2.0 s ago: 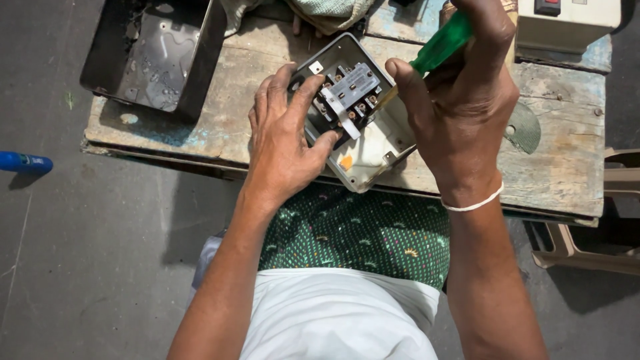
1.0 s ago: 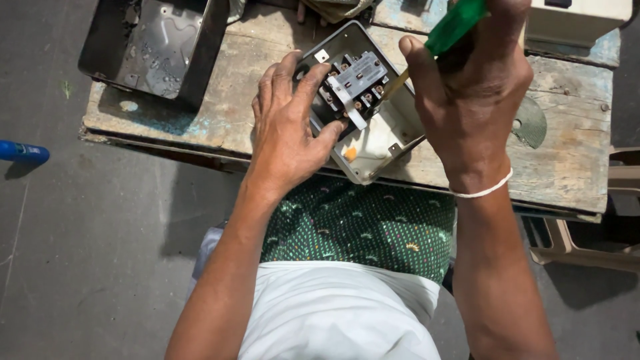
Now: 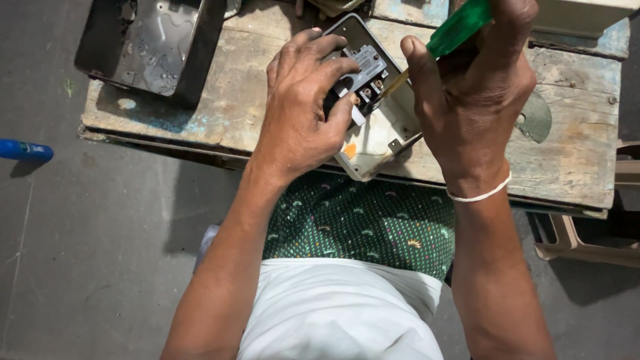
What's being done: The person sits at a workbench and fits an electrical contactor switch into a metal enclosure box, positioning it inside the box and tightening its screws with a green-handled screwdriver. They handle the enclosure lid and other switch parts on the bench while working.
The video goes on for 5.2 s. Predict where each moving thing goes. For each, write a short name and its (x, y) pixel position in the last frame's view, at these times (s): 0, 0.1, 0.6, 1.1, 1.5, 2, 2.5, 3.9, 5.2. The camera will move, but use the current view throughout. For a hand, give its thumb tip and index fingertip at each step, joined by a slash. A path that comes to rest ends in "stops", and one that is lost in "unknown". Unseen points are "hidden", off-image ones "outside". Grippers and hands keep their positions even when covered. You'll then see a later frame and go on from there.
green-handled screwdriver: (447, 38) (447, 38) (452, 40) (447, 44) (446, 44) (432, 48) (425, 32) (431, 39) (422, 40)
left hand: (345, 101)/(354, 70) (344, 100)/(352, 72) (345, 92)/(352, 75) (348, 92)/(353, 75) (349, 89)/(353, 74) (350, 87)/(355, 71) (365, 83)/(368, 64) (399, 68)/(400, 67) (395, 70)/(392, 69)
right hand: (419, 56)/(488, 0) (419, 55)/(485, 11) (425, 67)/(489, 14) (421, 70)/(485, 17) (422, 67)/(484, 12) (407, 72)/(462, 14) (418, 50)/(446, 27) (430, 67)/(455, 27) (422, 51)/(441, 24)

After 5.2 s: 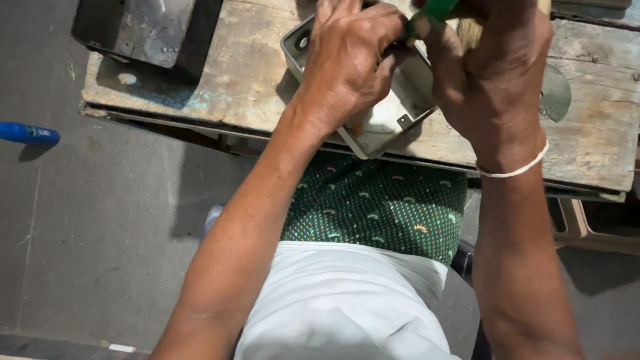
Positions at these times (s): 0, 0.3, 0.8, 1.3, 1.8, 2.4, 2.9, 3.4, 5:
green-handled screwdriver: (433, 11) (441, 8) (441, 10) (443, 15) (426, 29) (420, 28) (418, 27) (421, 25) (438, 14)
left hand: (403, 48)/(401, 47) (394, 47)/(411, 37) (400, 50)/(399, 49) (392, 52)/(401, 50) (386, 51)/(400, 54) (393, 52)/(396, 53) (405, 51)/(399, 53) (400, 54)/(392, 55) (399, 48)/(405, 42)
right hand: (433, 24)/outside (423, 7)/outside (458, 29)/outside (452, 19)/(441, 8) (442, 12)/(429, 13) outside/(432, 18) (441, 10)/(431, 32) (451, 13)/(441, 39) outside/(443, 13)

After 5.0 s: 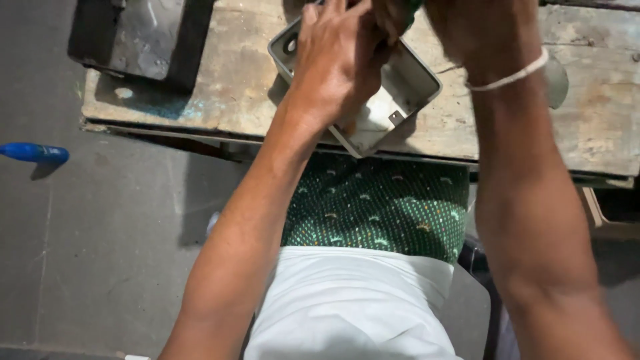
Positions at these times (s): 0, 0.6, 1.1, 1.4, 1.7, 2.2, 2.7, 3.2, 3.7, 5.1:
green-handled screwdriver: (412, 6) outside outside (436, 1) (435, 2) (443, 3) (440, 6) (426, 19) hidden (437, 5)
cream metal enclosure box: (355, 73) (353, 73) (357, 76) (358, 76) (358, 74) (356, 73) (357, 74) (356, 75) (357, 79) (345, 93)
left hand: (383, 44)/(389, 38) (391, 52)/(395, 23) (401, 45)/(398, 28) (386, 44)/(395, 29) (399, 56)/(398, 38) (393, 52)/(397, 31) (395, 50)/(396, 38) (384, 53)/(394, 30) (393, 55)/(398, 45) (357, 72)/(367, 39)
right hand: outside/(418, 5) outside/(436, 6) outside/(429, 6) outside/(428, 0) outside/(435, 12) outside/(440, 9) outside/(446, 11) outside/(435, 12) outside outside

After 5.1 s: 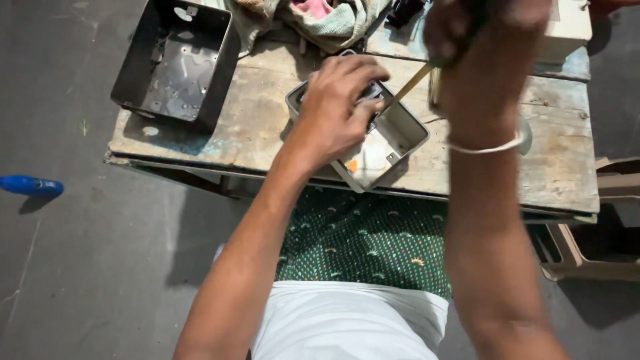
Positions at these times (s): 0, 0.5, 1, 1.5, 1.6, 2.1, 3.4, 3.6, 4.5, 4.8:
green-handled screwdriver: (440, 58) (413, 109) (461, 133) (444, 112) (437, 141) (448, 96) (453, 151) (461, 117) (453, 121) (447, 124)
cream metal enclosure box: (357, 120) (358, 126) (357, 133) (355, 129) (359, 130) (375, 110) (386, 124) (385, 120) (401, 128) (395, 122)
black and grey contactor switch: (368, 98) (360, 105) (351, 118) (345, 116) (346, 116) (369, 101) (377, 117) (379, 114) (403, 118) (397, 109)
left hand: (368, 104)/(377, 79) (358, 124)/(344, 93) (327, 122)/(305, 101) (319, 90)/(321, 57) (314, 95)/(324, 57) (330, 117)/(315, 72) (341, 107)/(331, 71) (341, 125)/(331, 89) (348, 111)/(359, 100) (357, 83)/(366, 77)
right hand: outside/(465, 24) (380, 133)/(388, 82) (403, 129)/(395, 96) (404, 110)/(434, 99) (404, 132)/(436, 112) (431, 89)/(445, 64) (425, 147)/(439, 128) (426, 107)/(445, 92) (428, 109)/(441, 101) (424, 114)/(440, 104)

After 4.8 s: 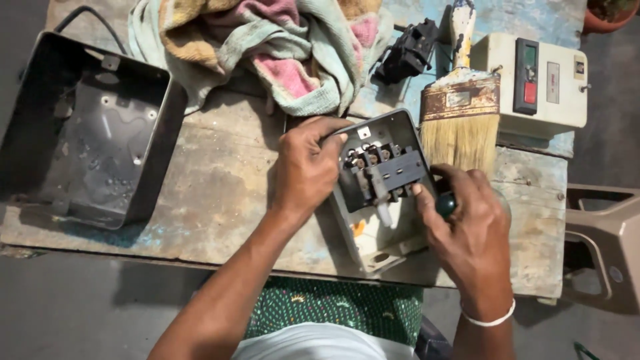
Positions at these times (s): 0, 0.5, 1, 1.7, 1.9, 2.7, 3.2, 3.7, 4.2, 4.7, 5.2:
green-handled screwdriver: (446, 204) (484, 231) (455, 187) (462, 173) (461, 174) (458, 165) (458, 163) (456, 169) (457, 169) (455, 177) (460, 178)
cream metal enclosure box: (385, 192) (390, 204) (390, 193) (393, 181) (391, 181) (389, 176) (389, 175) (392, 177) (390, 179) stops
black and grey contactor switch: (388, 175) (394, 183) (392, 169) (400, 159) (398, 159) (396, 156) (397, 155) (396, 158) (397, 160) (395, 163) (401, 161)
left hand: (340, 136)/(352, 127) (347, 142)/(357, 132) (349, 140)/(354, 112) (369, 199)/(367, 139) (370, 200)/(366, 139) (368, 201)/(352, 137) (370, 201)/(359, 142) (367, 200)/(356, 145) (369, 204)/(357, 146) (362, 199)/(347, 141) (343, 161)/(308, 122)
right hand: (421, 188)/(439, 172) (402, 209)/(439, 163) (420, 193)/(434, 148) (424, 171)/(433, 133) (424, 168)/(433, 131) (425, 167)/(430, 129) (428, 163)/(431, 125) (424, 167)/(427, 131) (424, 169)/(427, 133) (423, 173)/(429, 136) (398, 193)/(446, 129)

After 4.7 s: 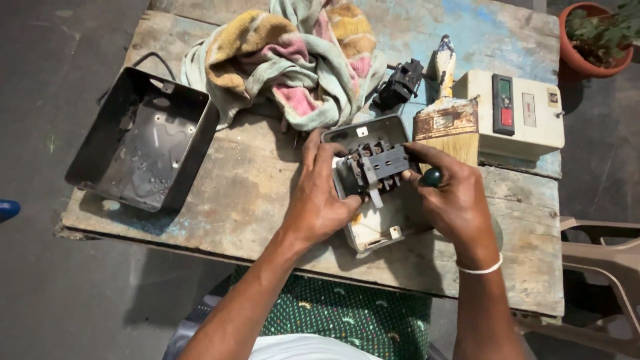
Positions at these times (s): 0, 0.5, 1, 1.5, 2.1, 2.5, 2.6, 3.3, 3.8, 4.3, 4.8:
green-handled screwdriver: (431, 178) (435, 179) (453, 230) (380, 196) (347, 179) (344, 181) (342, 183) (344, 192) (339, 202) (354, 212) (353, 216)
cream metal enclosure box: (374, 184) (378, 185) (373, 189) (339, 185) (298, 170) (295, 172) (294, 172) (279, 170) (277, 175) (290, 181) (287, 183)
black and grey contactor switch: (380, 167) (387, 167) (378, 170) (349, 173) (305, 163) (301, 162) (300, 162) (291, 162) (287, 168) (300, 177) (300, 184)
left hand: (353, 198)/(340, 148) (338, 167)/(312, 136) (339, 172)/(320, 147) (310, 180)/(279, 135) (303, 198)/(234, 122) (306, 194)/(228, 125) (304, 193)/(229, 127) (296, 191)/(217, 122) (293, 201)/(209, 128) (309, 215)/(230, 142) (284, 215)/(229, 150)
right hand: (404, 175)/(408, 144) (380, 188)/(424, 141) (359, 203)/(410, 156) (339, 214)/(384, 143) (308, 208)/(336, 127) (305, 215)/(333, 126) (304, 215)/(334, 126) (296, 212)/(324, 125) (290, 220)/(320, 135) (309, 228)/(333, 142) (318, 232)/(333, 145)

